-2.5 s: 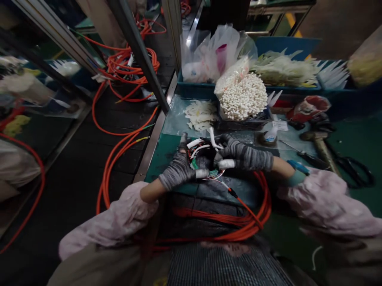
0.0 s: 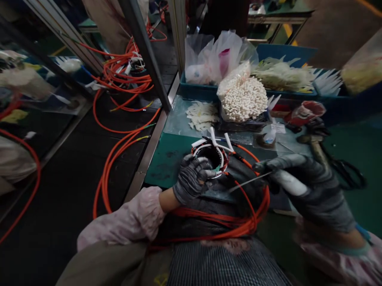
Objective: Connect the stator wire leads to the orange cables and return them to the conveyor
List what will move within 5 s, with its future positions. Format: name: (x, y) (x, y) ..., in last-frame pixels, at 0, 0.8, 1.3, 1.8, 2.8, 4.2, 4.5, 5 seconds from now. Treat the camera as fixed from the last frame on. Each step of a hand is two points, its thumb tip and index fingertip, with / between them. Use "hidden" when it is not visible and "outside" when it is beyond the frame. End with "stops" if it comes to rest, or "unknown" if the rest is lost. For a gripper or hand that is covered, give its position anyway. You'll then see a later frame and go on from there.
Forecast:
thin white cable tie: (249, 182) hidden hidden (231, 188) (214, 170) hidden hidden (226, 179)

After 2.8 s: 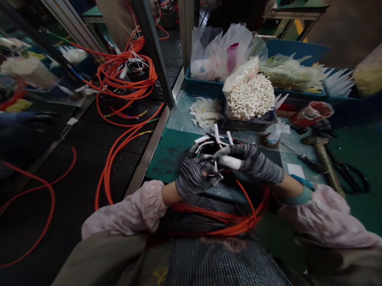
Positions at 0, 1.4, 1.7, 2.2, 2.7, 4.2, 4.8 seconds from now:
thin white cable tie: (215, 167) hidden hidden (228, 176) (224, 163) (229, 148) (231, 147)
left hand: (221, 175)/(218, 171) (219, 175)/(216, 172) (218, 174)/(216, 172) (213, 173)/(217, 171) (199, 166)/(203, 165) (210, 175)/(207, 172) (208, 176)/(208, 172)
right hand: (219, 159)/(215, 159) (225, 189)/(218, 182) (227, 181)/(219, 181) (217, 135)/(215, 134) (212, 147)/(207, 141) (230, 110)/(229, 107) (255, 164)/(257, 161)

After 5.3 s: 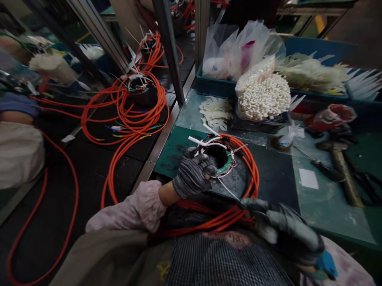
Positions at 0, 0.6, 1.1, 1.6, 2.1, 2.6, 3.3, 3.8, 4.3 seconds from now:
stator with orange cables: (216, 160) (216, 160) (215, 159) (215, 159) (211, 156) (213, 158) (214, 159) (221, 188) (225, 186)
small white glue bottle: (287, 139) (287, 139) (287, 139) (287, 139) (287, 139) (290, 138) (234, 187) (238, 207) (240, 203)
thin white cable tie: (240, 148) (238, 149) (237, 148) (237, 148) (238, 151) (238, 153) (237, 156) hidden hidden
thin white cable tie: (229, 191) (222, 158) (218, 175) (217, 170) (216, 174) (215, 179) (211, 182) (226, 218) (230, 218)
left hand: (214, 177)/(214, 171) (216, 179)/(215, 171) (217, 178)/(217, 171) (217, 177)/(216, 171) (215, 174)/(215, 173) (190, 160)/(194, 148) (212, 148)/(213, 140) (215, 194)/(216, 169) (217, 194)/(218, 169)
right hand: (259, 210)/(237, 206) (220, 184)/(220, 176) (222, 166)/(216, 164) (220, 178)/(216, 176) (214, 166)/(209, 170) (283, 140)/(290, 139) (228, 192)/(228, 179) (233, 206)/(230, 194) (234, 200)/(233, 202)

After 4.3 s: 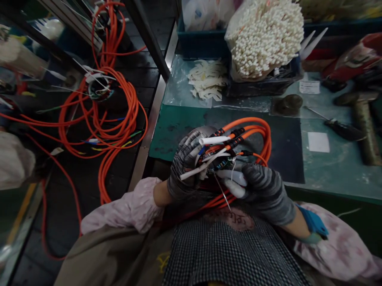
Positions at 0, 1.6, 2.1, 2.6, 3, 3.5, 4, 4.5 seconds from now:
stator with orange cables: (217, 162) (240, 139) (240, 138) (241, 136) (241, 136) (241, 136) (241, 135) (226, 151)
small white glue bottle: (234, 177) (265, 148) (264, 137) (270, 134) (268, 131) (268, 131) (277, 137) (244, 165)
thin white cable tie: (223, 193) (249, 176) (251, 176) (251, 174) (256, 167) (256, 168) (255, 168) (232, 187)
left hand: (208, 171)/(206, 145) (241, 130)/(240, 120) (242, 129)/(237, 118) (238, 127)/(237, 118) (243, 117)/(238, 112) unknown
right hand: (229, 175)/(228, 176) (253, 148)/(258, 152) (252, 138)/(260, 144) (258, 135)/(260, 137) (257, 132)/(266, 138) (257, 130)/(265, 135) (264, 137)/(262, 137) (235, 167)/(233, 162)

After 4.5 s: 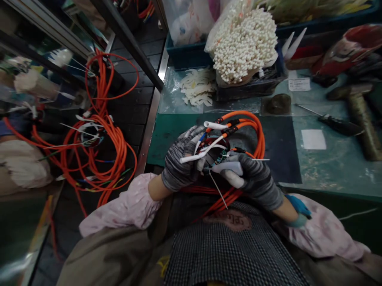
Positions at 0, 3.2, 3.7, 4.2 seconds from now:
stator with orange cables: (212, 155) (75, 284) hidden hidden
small white glue bottle: (230, 168) (187, 114) outside hidden
thin white cable tie: (218, 191) outside hidden hidden
left hand: (205, 157)/(206, 132) (72, 257)/(72, 259) unknown
right hand: (224, 170)/(222, 166) (182, 120)/(182, 107) outside unknown

